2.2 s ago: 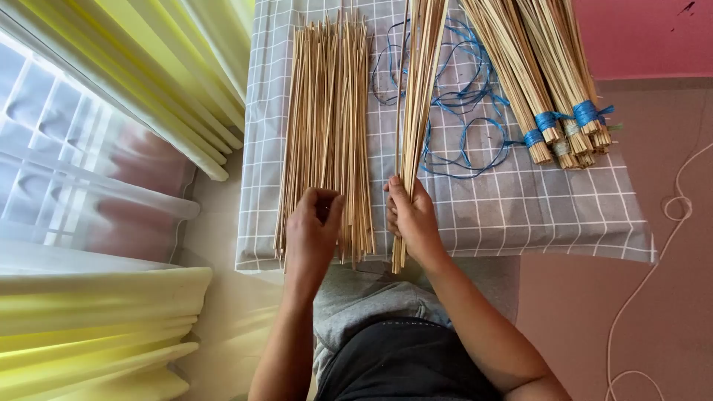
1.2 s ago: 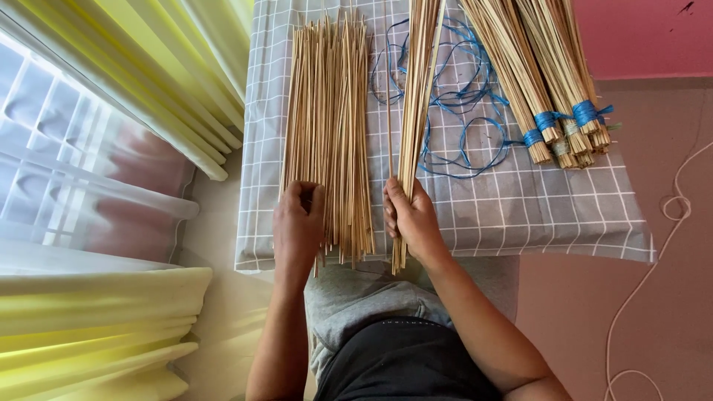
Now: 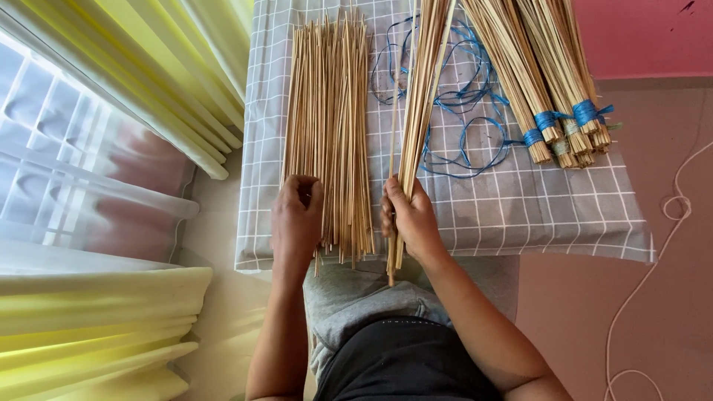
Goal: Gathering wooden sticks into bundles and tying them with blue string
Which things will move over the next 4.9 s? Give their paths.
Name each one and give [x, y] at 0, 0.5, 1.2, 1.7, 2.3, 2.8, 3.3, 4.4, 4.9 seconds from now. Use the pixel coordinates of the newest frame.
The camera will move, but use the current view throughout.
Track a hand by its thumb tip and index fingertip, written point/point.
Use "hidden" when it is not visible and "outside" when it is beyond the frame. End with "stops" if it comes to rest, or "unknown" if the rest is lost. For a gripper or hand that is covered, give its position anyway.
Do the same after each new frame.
untied bundle of wooden sticks: [414, 128] [409, 127] [410, 127] [407, 128] [409, 127] [420, 126] [417, 127] [412, 128] [395, 128]
left hand: [317, 183]/[316, 186] [332, 192]/[330, 189] [316, 185]/[313, 193] [346, 187]/[343, 192] [362, 191]/[344, 184] [326, 187]/[326, 191] [306, 182]/[307, 182] [310, 192]/[311, 194] [375, 212]/[374, 206]
right hand: [392, 179]/[388, 190] [392, 176]/[386, 189] [388, 178]/[386, 192] [387, 179]/[382, 190] [394, 177]/[389, 192] [398, 176]/[395, 187] [397, 178]/[394, 187] [388, 178]/[388, 191] [371, 183]/[377, 195]

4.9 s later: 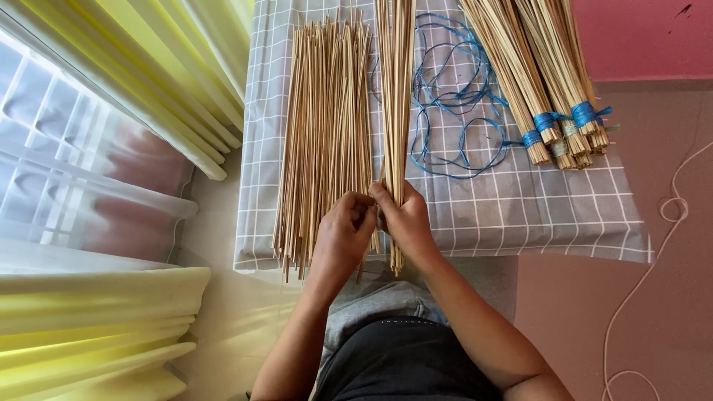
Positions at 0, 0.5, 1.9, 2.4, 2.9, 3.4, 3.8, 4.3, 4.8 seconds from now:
untied bundle of wooden sticks: [396, 128] [417, 126] [437, 129] [437, 129] [430, 128] [432, 127] [422, 128] stops
left hand: [375, 212]/[374, 205] [366, 188]/[347, 180] [386, 199]/[367, 195] [355, 188]/[348, 195] [321, 185]/[318, 189] [316, 175]/[312, 178] [396, 204]/[389, 205] [322, 183]/[319, 190] [386, 204]/[381, 203]
right hand: [371, 183]/[377, 194] [393, 178]/[386, 193] [410, 174]/[404, 187] [411, 173]/[407, 184] [403, 175]/[399, 186] [403, 176]/[401, 185] [392, 175]/[391, 182] [397, 176]/[396, 187] [393, 176]/[386, 180]

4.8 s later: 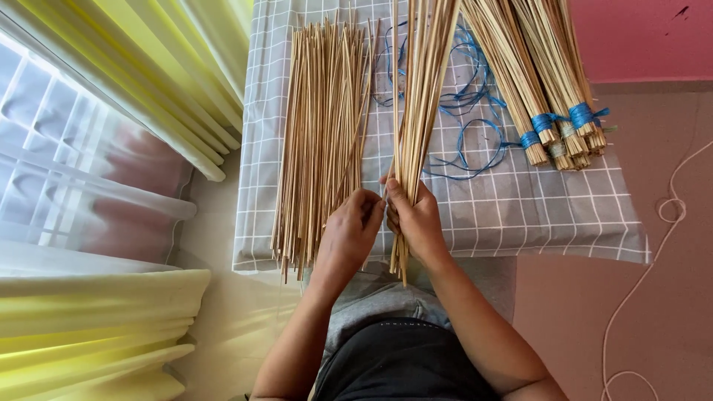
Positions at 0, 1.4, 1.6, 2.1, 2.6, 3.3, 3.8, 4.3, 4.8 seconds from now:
untied bundle of wooden sticks: [416, 128] [438, 128] [436, 128] [441, 128] [427, 123] [418, 93] [384, 89] [293, 92] [282, 110]
thin wooden stick: hidden [366, 134] [366, 121] [352, 106] [402, 112] hidden hidden hidden hidden
left hand: [384, 204]/[379, 204] [373, 159]/[368, 160] [365, 135]/[361, 133] [358, 102]/[349, 106] [398, 98]/[404, 98] [448, 127]/[434, 140] [419, 122]/[409, 133] [296, 82]/[307, 103] [285, 117]/[297, 129]
right hand: [391, 177]/[384, 181] [408, 174]/[406, 180] [404, 178]/[409, 184] [410, 176]/[411, 182] [397, 157]/[395, 160] [379, 171]/[377, 165] [382, 186]/[381, 187] [343, 198]/[346, 183] [335, 168]/[351, 162]

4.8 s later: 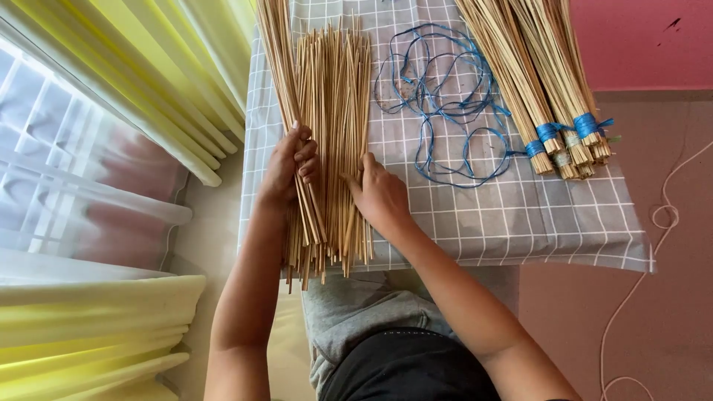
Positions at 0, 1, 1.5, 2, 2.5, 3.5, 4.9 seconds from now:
thin wooden stick: hidden [365, 152] [363, 143] [320, 141] hidden hidden hidden
left hand: [294, 124]/[306, 136] [300, 127]/[309, 141] [303, 127]/[313, 141] [317, 134]/[318, 146] [316, 134]/[318, 150] [320, 131]/[322, 148] [312, 135]/[309, 149]
right hand: [345, 176]/[361, 170] [363, 164]/[360, 166] [356, 162]/[358, 159] [319, 147]/[321, 142] [336, 141]/[341, 140] [304, 160]/[321, 145] [350, 155]/[364, 159]

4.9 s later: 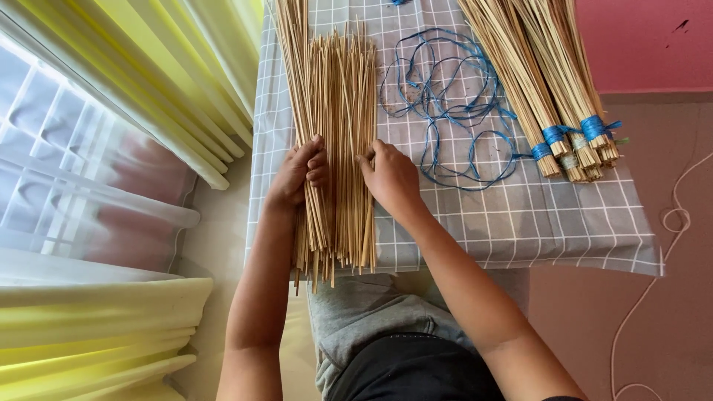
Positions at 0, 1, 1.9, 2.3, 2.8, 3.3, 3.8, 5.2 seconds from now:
thin wooden stick: hidden [366, 155] [357, 151] [356, 152] [353, 151] [320, 140] [314, 137] hidden
right hand: [356, 158]/[369, 162] [368, 155]/[364, 153] [358, 151]/[359, 151] [355, 147]/[357, 149] [354, 151]/[356, 155] [319, 138]/[324, 144] [316, 131]/[322, 132] [311, 133]/[319, 140]

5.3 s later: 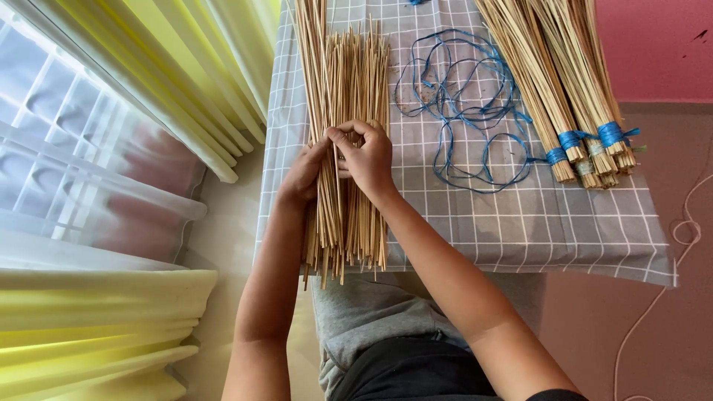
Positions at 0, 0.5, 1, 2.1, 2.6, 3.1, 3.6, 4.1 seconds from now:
left hand: [328, 134]/[331, 150] [318, 126]/[337, 137] [306, 124]/[332, 138] [309, 123]/[333, 139] [311, 122]/[334, 139] [312, 123]/[335, 139] [320, 124]/[334, 141] [321, 125]/[334, 141]
right hand: [330, 125]/[335, 133] [346, 116]/[349, 126] [360, 168]/[380, 167] [373, 154]/[377, 157] [352, 145]/[373, 148] [364, 139]/[371, 144] [371, 126]/[375, 119] [366, 128]/[367, 129]

